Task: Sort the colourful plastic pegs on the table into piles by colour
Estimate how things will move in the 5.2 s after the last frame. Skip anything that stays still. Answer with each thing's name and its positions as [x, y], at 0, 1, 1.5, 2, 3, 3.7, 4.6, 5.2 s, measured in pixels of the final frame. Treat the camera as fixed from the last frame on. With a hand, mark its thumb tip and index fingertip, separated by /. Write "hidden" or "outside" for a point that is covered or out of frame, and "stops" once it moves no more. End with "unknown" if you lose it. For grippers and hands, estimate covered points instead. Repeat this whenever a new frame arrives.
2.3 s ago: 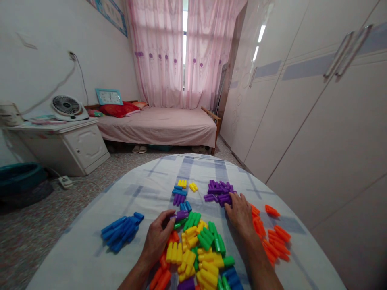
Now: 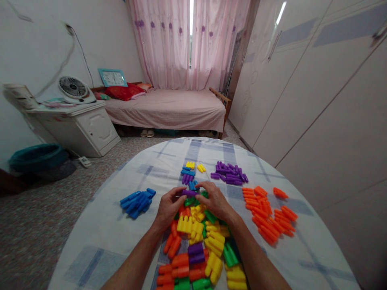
purple peg piece: [186, 193] [186, 189] [188, 193] [190, 194] [209, 194] [211, 195] stops
purple peg piece: [193, 194] [218, 179] [207, 189] [195, 194] [214, 198] [217, 200] stops
purple three-peg block: [187, 179] [187, 179] [187, 179] [187, 179] [187, 179] [188, 178] [193, 189] [193, 189]
left hand: [186, 196]/[186, 188] [184, 193]/[183, 187] [186, 196]/[185, 187] [188, 197]/[188, 190] [184, 196]/[187, 192] [189, 181]/[185, 177] [172, 204]/[175, 197] [182, 195]/[184, 194]
right hand: [199, 196]/[195, 190] [220, 181]/[218, 179] [208, 189]/[205, 188] [197, 196]/[193, 193] [217, 198]/[214, 195] [224, 202]/[219, 197] stops

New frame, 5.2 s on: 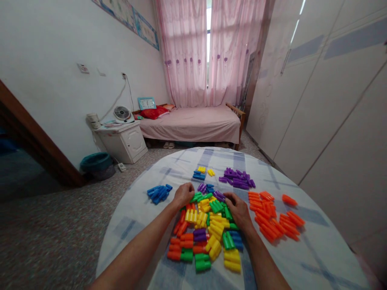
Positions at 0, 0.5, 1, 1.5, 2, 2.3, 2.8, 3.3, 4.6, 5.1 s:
purple three-peg block: [202, 188] [202, 188] [204, 187] [192, 186] [192, 193] [191, 192] [191, 191] [192, 190] [194, 178] [200, 176]
left hand: [192, 192]/[194, 191] [171, 205]/[175, 201] [202, 191]/[204, 187] [191, 188]/[193, 184] [189, 193]/[191, 188] [189, 195]/[191, 187] [189, 195]/[191, 189] [190, 194]/[190, 186] [194, 183]/[194, 175] [198, 180]/[200, 174]

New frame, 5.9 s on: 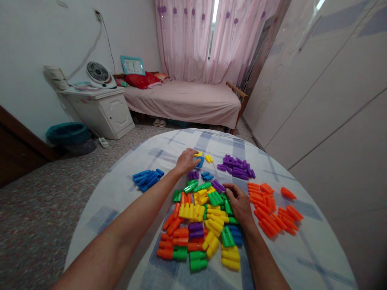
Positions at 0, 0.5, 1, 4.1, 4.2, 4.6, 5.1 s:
yellow three-peg block: [198, 154] hidden hidden [194, 182] [192, 179] [190, 182] [188, 180]
yellow two-peg piece: [209, 159] [208, 157] [203, 159] [195, 157] stops
left hand: [199, 160]/[198, 155] [210, 162]/[207, 156] [203, 163]/[204, 156] [193, 173]/[197, 174] stops

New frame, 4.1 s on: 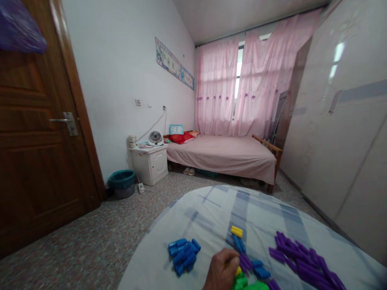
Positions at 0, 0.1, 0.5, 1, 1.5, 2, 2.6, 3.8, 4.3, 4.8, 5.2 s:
purple peg piece: outside outside outside outside outside outside outside outside [295, 285] [283, 244] hidden
yellow three-peg block: [238, 271] [235, 265] [231, 269] [230, 266] [231, 266] [231, 268] [229, 272] [223, 260] [225, 270] stops
bunch of purple pegs: [304, 260] [304, 260] [304, 260] [286, 247] [270, 236] [272, 233] [273, 236] stops
left hand: [235, 254]/[240, 256] [235, 256]/[240, 258] [236, 256]/[239, 256] [237, 253]/[240, 257] [235, 252]/[240, 260] [235, 253]/[239, 259] [236, 254]/[241, 254] [229, 259]/[231, 254] [230, 252]/[232, 251] [223, 242]/[224, 246] [229, 249]/[229, 251]

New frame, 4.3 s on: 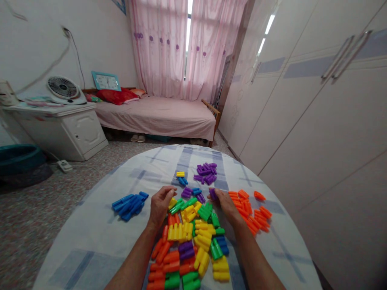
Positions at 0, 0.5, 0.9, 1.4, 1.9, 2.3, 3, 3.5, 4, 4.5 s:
purple peg piece: [213, 193] [211, 175] hidden hidden hidden hidden hidden hidden hidden hidden
purple three-peg block: [187, 193] [187, 193] [187, 193] [187, 192] [211, 172] hidden hidden hidden hidden hidden
yellow two-peg piece: [180, 174] [180, 174] [180, 174] [180, 174] [180, 174] [180, 174] [191, 175] [199, 206] stops
short blue peg piece: [197, 191] [197, 191] [197, 191] [197, 191] [197, 191] [197, 191] [197, 191] [197, 191] [199, 191] [147, 181]
left hand: [174, 191]/[176, 190] [168, 187]/[171, 189] [174, 189]/[174, 191] [173, 190]/[174, 191] [173, 190]/[174, 191] [173, 191]/[174, 192] [173, 191]/[175, 192] [178, 193]/[181, 190] [202, 194]/[200, 190] [149, 185]/[150, 178]
right hand: [216, 188]/[209, 190] [209, 175]/[210, 172] [197, 183]/[195, 179] [186, 195]/[188, 191] [212, 171]/[212, 168] [201, 181]/[198, 175] [193, 179]/[189, 174] [214, 195]/[209, 194] stops

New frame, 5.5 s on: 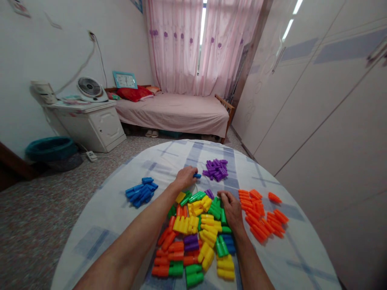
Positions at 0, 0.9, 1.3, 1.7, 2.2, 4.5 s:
purple peg piece: [209, 194] [209, 194] [209, 194] [210, 194] [209, 173] hidden
long blue peg block: [197, 176] [151, 173] [149, 175] stops
left hand: [195, 178]/[197, 175] [156, 171]/[152, 168] [177, 186]/[177, 181] [211, 194]/[211, 188] [207, 173]/[206, 173] unknown

